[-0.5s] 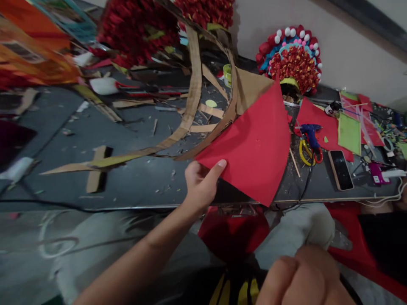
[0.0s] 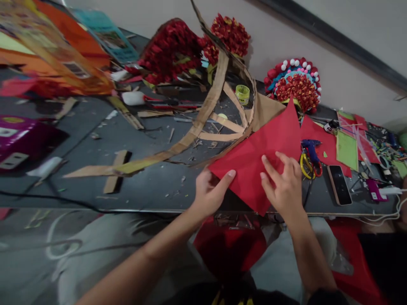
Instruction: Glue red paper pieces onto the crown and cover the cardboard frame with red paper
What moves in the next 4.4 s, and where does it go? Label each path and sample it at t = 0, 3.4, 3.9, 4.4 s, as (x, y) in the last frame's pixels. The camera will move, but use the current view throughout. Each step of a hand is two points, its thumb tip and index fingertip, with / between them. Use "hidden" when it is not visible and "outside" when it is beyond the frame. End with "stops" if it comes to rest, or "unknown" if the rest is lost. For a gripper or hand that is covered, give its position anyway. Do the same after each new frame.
cardboard crown frame: hidden (242, 113) (240, 114) (224, 106)
large red paper sheet: (262, 157) (278, 186) (273, 175) (265, 157)

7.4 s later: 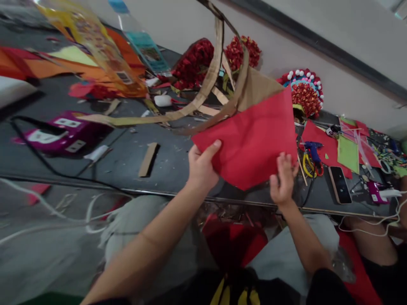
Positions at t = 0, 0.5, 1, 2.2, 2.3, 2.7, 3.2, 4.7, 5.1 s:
cardboard crown frame: (226, 95) (253, 118) (256, 121) (259, 113) (257, 110) (255, 107) (250, 102) (246, 101) (244, 99)
large red paper sheet: (253, 142) (254, 182) (250, 178) (250, 175) (250, 174) (251, 171) (255, 164) (252, 162) (250, 160)
blue hot glue gun: (312, 151) (312, 151) (312, 151) (312, 149) (312, 149) (338, 141) hidden (303, 160) (300, 160)
left hand: (222, 141)/(215, 139) (230, 141)/(228, 144) (243, 151)/(236, 151) (242, 151)/(231, 146) (240, 151)/(231, 145) (239, 149)/(232, 146) (242, 150)/(233, 145) (237, 150)/(230, 143) (235, 148)/(225, 139)

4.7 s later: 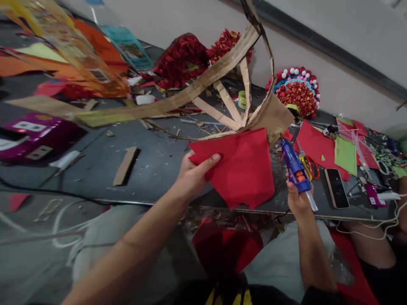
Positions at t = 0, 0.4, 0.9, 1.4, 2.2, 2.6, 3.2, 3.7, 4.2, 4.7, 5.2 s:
cardboard crown frame: (232, 100) (229, 98) (225, 91) (229, 93) (231, 95) (228, 95) (226, 92) (223, 89) (225, 90) (221, 87) (236, 101)
large red paper sheet: (240, 168) (238, 165) (236, 160) (239, 166) (240, 165) (239, 164) (238, 162) (237, 161) (237, 161) (236, 159) (231, 184)
blue hot glue gun: (295, 166) (291, 167) (284, 169) (293, 172) (290, 170) (285, 171) (285, 170) (291, 172) (289, 170) (288, 169) (290, 161)
left hand: (221, 155)/(216, 147) (219, 153)/(210, 142) (215, 149)/(207, 141) (220, 153)/(212, 140) (220, 155)/(214, 137) (220, 154)/(215, 143) (217, 152)/(208, 146) (217, 151)/(207, 141) (217, 152)/(207, 145) (214, 149)/(203, 136) (199, 140)/(204, 141)
right hand: (286, 182)/(285, 175) (286, 183)/(284, 180) (280, 184)/(281, 182) (286, 190)/(284, 173) (283, 186)/(283, 177) (281, 186)/(281, 180) (282, 184)/(283, 181) (287, 189)/(282, 181) (285, 185)/(283, 178) (284, 185)/(282, 182) (286, 165)/(292, 162)

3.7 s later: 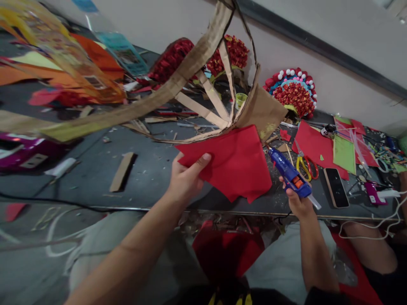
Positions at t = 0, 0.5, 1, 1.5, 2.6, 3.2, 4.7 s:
cardboard crown frame: (218, 91) (220, 92) (216, 90) (232, 103) (198, 119) (224, 107) (235, 108)
large red paper sheet: (234, 163) (235, 163) (233, 162) (229, 186) (226, 174) (256, 165) (250, 173)
blue hot glue gun: (289, 173) (287, 170) (286, 170) (288, 161) (284, 165) stops
left hand: (213, 154)/(204, 144) (214, 155)/(204, 148) (211, 152)/(200, 139) (195, 144)/(201, 144) (173, 136)/(206, 139) (220, 153)/(212, 149) (223, 160)/(218, 153)
right hand: (285, 189)/(280, 182) (283, 186)/(281, 179) (283, 186)/(280, 183) (284, 166)/(290, 162) (262, 192)/(249, 183) (301, 162)/(322, 151) (254, 167)/(266, 143)

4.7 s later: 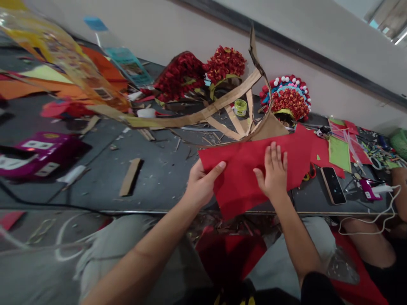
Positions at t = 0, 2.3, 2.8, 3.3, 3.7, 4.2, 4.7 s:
cardboard crown frame: (237, 114) (241, 236) (243, 247) (241, 254) (238, 252) (233, 258) (235, 248)
large red paper sheet: (251, 174) (181, 199) (184, 204) (186, 202) (189, 197) (186, 195) (187, 191)
left hand: (227, 162)/(222, 155) (185, 252)/(217, 238) (183, 267)/(222, 245) (189, 264)/(220, 246) (197, 262)/(216, 246) (189, 262)/(213, 247) (187, 268)/(208, 248)
right hand: (255, 168)/(265, 145) (287, 234)/(263, 222) unknown

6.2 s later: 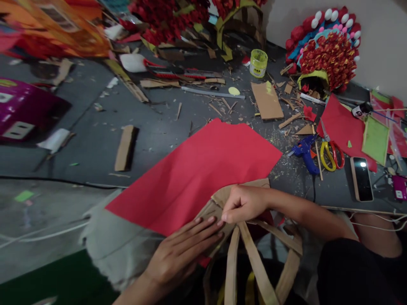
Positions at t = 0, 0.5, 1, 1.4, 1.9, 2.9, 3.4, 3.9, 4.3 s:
cardboard crown frame: (248, 241) (249, 244) (248, 250) (246, 252) (252, 240) (246, 237) (247, 235) stops
large red paper sheet: (197, 172) (199, 173) (203, 172) (204, 169) (221, 160) (214, 157) (216, 158) (213, 158) (217, 157)
left hand: (197, 246)/(220, 234) (190, 266)/(220, 243) (246, 219)/(226, 232) (247, 225)/(235, 236) (255, 206)/(240, 219) (260, 198)/(245, 201) (265, 204)/(252, 205) (264, 198)/(252, 201) (266, 194)/(252, 198)
right hand: (218, 223)/(240, 215) (218, 220)/(241, 210) (227, 202)/(246, 202) (227, 207)/(249, 204) (240, 182)/(257, 186) (253, 166)/(266, 177) (256, 167)/(268, 177) (258, 161)/(271, 173) (258, 165)/(270, 176)

